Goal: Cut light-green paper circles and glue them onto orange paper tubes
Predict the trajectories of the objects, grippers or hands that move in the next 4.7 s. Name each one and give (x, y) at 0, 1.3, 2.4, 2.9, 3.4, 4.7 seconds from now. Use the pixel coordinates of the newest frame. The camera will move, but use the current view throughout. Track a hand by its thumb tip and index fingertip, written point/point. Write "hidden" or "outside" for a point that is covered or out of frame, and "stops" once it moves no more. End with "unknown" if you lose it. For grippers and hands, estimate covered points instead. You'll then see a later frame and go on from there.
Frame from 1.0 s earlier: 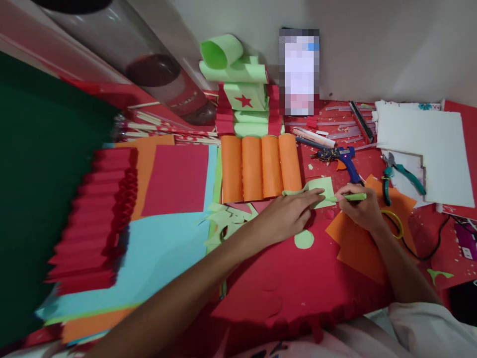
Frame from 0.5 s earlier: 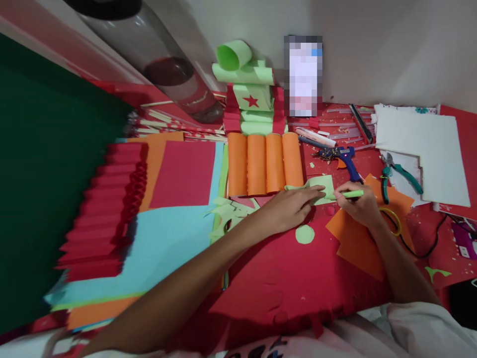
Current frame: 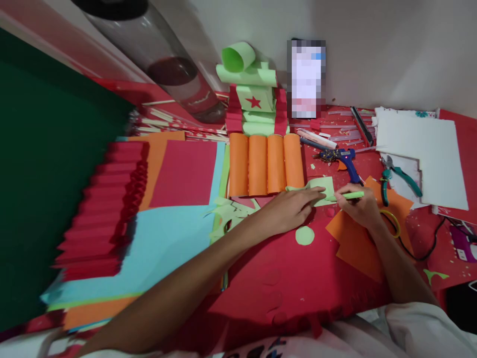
light-green pen: (351, 195) (346, 200) (338, 189) (343, 190) (337, 179) (333, 184)
left hand: (309, 205)/(328, 195) (308, 205)/(328, 194) (314, 214)/(327, 199) (329, 216)/(337, 203) (328, 218)/(331, 211) (330, 218)/(331, 211)
right hand: (336, 194)/(336, 201) (331, 200)/(327, 202) (330, 192)/(325, 192) (332, 192)/(321, 185) (324, 189)/(323, 190) (321, 191)/(318, 193)

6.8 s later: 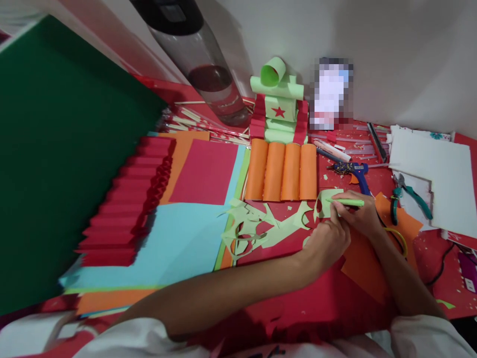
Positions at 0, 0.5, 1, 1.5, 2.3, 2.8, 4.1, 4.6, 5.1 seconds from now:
light-green pen: (350, 202) (351, 199) (350, 200) (355, 199) (358, 198) (358, 197) (381, 206) (365, 228) (397, 212)
light-green paper piece with cut-outs: (327, 201) (327, 201) (327, 201) (328, 201) (329, 201) (329, 201) (336, 205) (339, 210) (340, 211)
light-green paper circle: hidden hidden hidden (335, 204) (336, 204) (337, 204) hidden (305, 240) (298, 239)
left hand: (335, 229)/(333, 225) (336, 229)/(333, 225) (335, 229)/(332, 227) (335, 228)/(333, 227) (334, 227)/(333, 228) (334, 228)/(337, 219) (326, 206)/(334, 200) (307, 235)/(305, 242) (305, 223)/(300, 226)
right hand: (335, 201)/(330, 203) (337, 198)/(332, 200) (338, 198)/(334, 200) (341, 195)/(338, 199) (344, 195)/(343, 199) (344, 196)/(344, 199) (371, 203)/(359, 195) (353, 224)/(346, 224) (381, 207)/(371, 196)

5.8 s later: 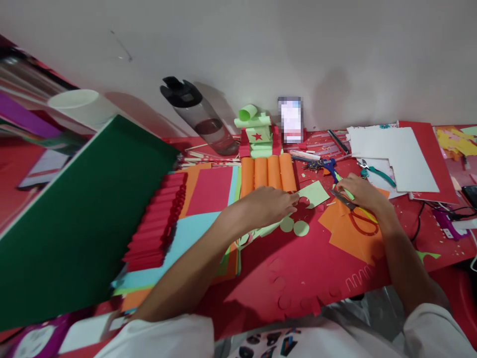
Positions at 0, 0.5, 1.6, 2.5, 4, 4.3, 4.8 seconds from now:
light-green pen: (345, 188) (339, 190) (342, 185) (341, 186) (312, 192) stops
light-green paper piece with cut-outs: (315, 194) (311, 196) (314, 194) (314, 196) (294, 168) (288, 166) (280, 158)
scissors with red and yellow handles: (353, 208) (353, 208) (353, 208) (353, 208) (345, 203) (338, 198) (328, 182)
left hand: (293, 208)/(291, 209) (318, 200)/(314, 197) (308, 184)/(306, 186) (310, 185)/(310, 193) (293, 173)/(278, 178) (289, 164)/(282, 167) (279, 159)/(274, 156)
right hand: (342, 193)/(338, 194) (319, 198)/(328, 195) (335, 178)/(327, 184) (333, 180)/(321, 184) (340, 199)/(340, 192) (342, 196)/(343, 194) (336, 159)/(331, 155)

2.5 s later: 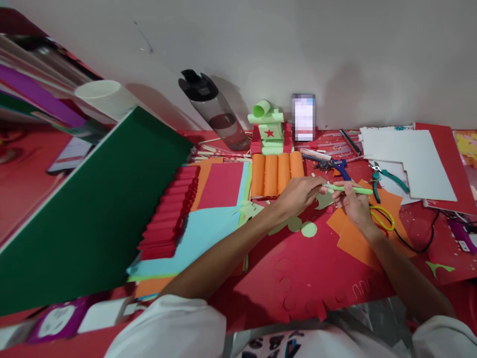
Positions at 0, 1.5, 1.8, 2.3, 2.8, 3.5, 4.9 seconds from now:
light-green pen: (353, 189) (316, 194) stops
light-green paper piece with cut-outs: (324, 198) (306, 167) (300, 166) (293, 157) (289, 157) (284, 138) (283, 145)
scissors with red and yellow handles: (379, 217) (357, 205) (352, 200) (353, 183) (339, 179) (345, 166) (308, 167)
left hand: (321, 186)/(321, 194) (305, 173)/(289, 177) (302, 164)/(294, 166) (293, 158)/(288, 154) (291, 157)/(281, 154) (281, 142)/(280, 140) (291, 148)/(289, 153)
right hand: (345, 182)/(332, 186) (350, 202)/(350, 195) (352, 199)/(352, 197) (351, 161)/(345, 157) (337, 172)/(331, 172) (347, 170)/(336, 165) (303, 178)/(303, 173)

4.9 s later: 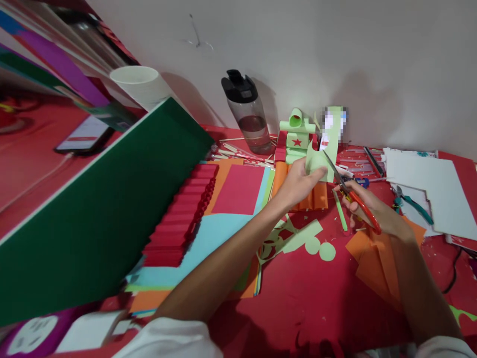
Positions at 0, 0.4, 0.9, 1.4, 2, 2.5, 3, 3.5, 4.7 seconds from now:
scissors with red and yellow handles: (345, 190) (344, 186) (344, 183) (337, 188) (337, 185) (337, 184) (340, 184) stops
right hand: (341, 202)/(334, 192) (338, 200)/(332, 188) (333, 200)/(330, 184) (334, 201)/(324, 189) (328, 199)/(324, 190) (328, 198)/(324, 189) (331, 198)/(327, 189) (334, 202)/(332, 191) (334, 200)/(332, 190)

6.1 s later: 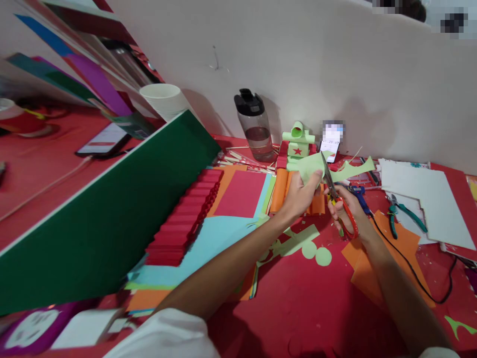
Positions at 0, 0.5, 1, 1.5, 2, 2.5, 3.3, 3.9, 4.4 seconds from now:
light-green paper piece with cut-outs: (312, 166) (311, 166) (313, 166) (315, 166) (316, 168) (323, 167) (312, 166) stops
scissors with red and yellow handles: (332, 191) (332, 190) (336, 190) (338, 189) (338, 190) (344, 187) (332, 192) stops
left hand: (328, 166)/(317, 181) (328, 169)/(318, 180) (325, 170)/(317, 182) (327, 172)/(318, 182) (326, 174)/(317, 184) (337, 188)/(328, 186) (327, 167)/(318, 184) (328, 171)/(314, 184) (330, 170)/(314, 185)

